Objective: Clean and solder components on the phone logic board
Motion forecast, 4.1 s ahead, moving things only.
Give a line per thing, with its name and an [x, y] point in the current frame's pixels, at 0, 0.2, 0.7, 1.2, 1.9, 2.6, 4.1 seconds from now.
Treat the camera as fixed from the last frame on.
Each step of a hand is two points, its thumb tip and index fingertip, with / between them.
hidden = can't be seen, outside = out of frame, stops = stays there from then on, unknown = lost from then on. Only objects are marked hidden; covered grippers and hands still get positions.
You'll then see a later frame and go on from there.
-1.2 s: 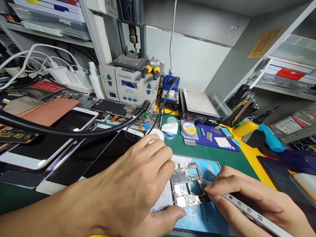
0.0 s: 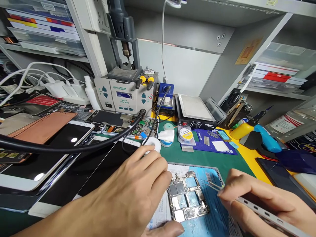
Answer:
metal tweezers: hidden hidden hidden [259, 191] [216, 191] [201, 183] [194, 138]
left hand: [179, 213]/[169, 190] [181, 214]/[171, 187] [183, 202]/[169, 176] [186, 208]/[176, 175] [161, 179]/[175, 165] [161, 176]/[170, 173] [136, 145]/[143, 146]

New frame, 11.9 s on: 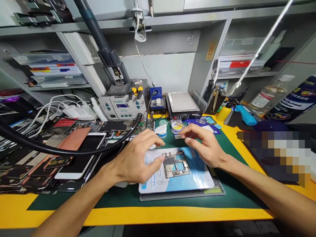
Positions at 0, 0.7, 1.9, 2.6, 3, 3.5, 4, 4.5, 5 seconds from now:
phone logic board: [176, 164] [176, 164] [188, 155] stops
left hand: [161, 155]/[164, 148] [168, 177]/[168, 157] [174, 165]/[180, 145] [181, 166]/[183, 140] [180, 165]/[181, 140] [180, 165]/[181, 141] [180, 166]/[182, 142] stops
right hand: [186, 138]/[180, 137] [183, 136]/[179, 142] [183, 130]/[176, 145] [183, 132]/[171, 140] [183, 132]/[175, 143] [181, 136]/[175, 142] [180, 135]/[171, 142] stops

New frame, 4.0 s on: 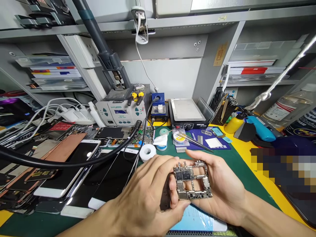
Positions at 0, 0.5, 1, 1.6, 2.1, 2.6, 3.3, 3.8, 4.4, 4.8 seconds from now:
phone logic board: [193, 180] [192, 181] [192, 181] [192, 178] [191, 170] [174, 174] [175, 174] [175, 174] [180, 174] [185, 174]
left hand: [181, 195]/[184, 165] [181, 197]/[184, 165] [180, 195]/[187, 165] [180, 199]/[185, 160] [166, 140]/[168, 169] [164, 151]/[150, 180] [168, 148]/[168, 166] [167, 149]/[157, 171] [168, 145]/[173, 166] [171, 152]/[184, 163]
right hand: [183, 152]/[171, 163] [183, 152]/[170, 161] [183, 153]/[171, 163] [182, 149]/[168, 158] [185, 139]/[167, 149] [171, 143]/[153, 159] [186, 132]/[152, 166] [177, 151]/[158, 163] [176, 146]/[150, 170] [177, 149]/[151, 175]

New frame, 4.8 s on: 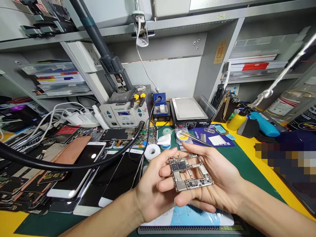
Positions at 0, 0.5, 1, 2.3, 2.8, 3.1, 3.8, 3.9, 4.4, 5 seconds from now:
phone logic board: [191, 172] [193, 169] [190, 172] [227, 174] [212, 177] [208, 186] [197, 209] stops
white toothbrush with dark bristles: [227, 78] [227, 78] [227, 78] [227, 78] [227, 78] [227, 78] [225, 79] [227, 80] [253, 84] [224, 166]
left hand: [176, 151]/[189, 161] [181, 154]/[195, 161] [180, 156]/[191, 161] [199, 178]/[185, 136] unknown
right hand: [181, 148]/[158, 173] [182, 147]/[159, 175] [181, 149]/[160, 177] [185, 138]/[164, 146] [181, 135]/[168, 152] [199, 114]/[190, 120] [213, 90]/[216, 85] [215, 87]/[218, 82] [243, 91]/[238, 89] [206, 134]/[208, 131]

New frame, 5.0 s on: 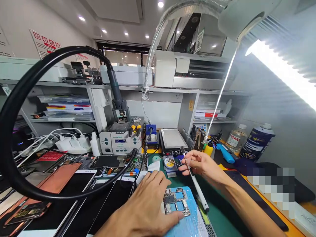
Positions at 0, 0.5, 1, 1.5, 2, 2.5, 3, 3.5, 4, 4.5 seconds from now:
white toothbrush with dark bristles: [196, 182] [175, 191] [164, 177] [165, 183] [154, 196] [155, 197] stops
yellow needle-tip squeeze bottle: [208, 149] [208, 149] [208, 149] [210, 149] [204, 167] [205, 189] [201, 190] [202, 189] [204, 187] [202, 189]
left hand: [179, 215]/[172, 193] [183, 182]/[181, 190] [170, 178]/[168, 175] [169, 186]/[171, 179] [152, 200]/[151, 200] [143, 205]/[142, 207] stops
right hand: [184, 159]/[187, 158] [180, 165]/[182, 167] [210, 143]/[213, 140] [206, 148]/[208, 146] [200, 166]/[198, 163] [209, 205]/[199, 189] [207, 208]/[197, 192] [205, 207]/[197, 192] stops

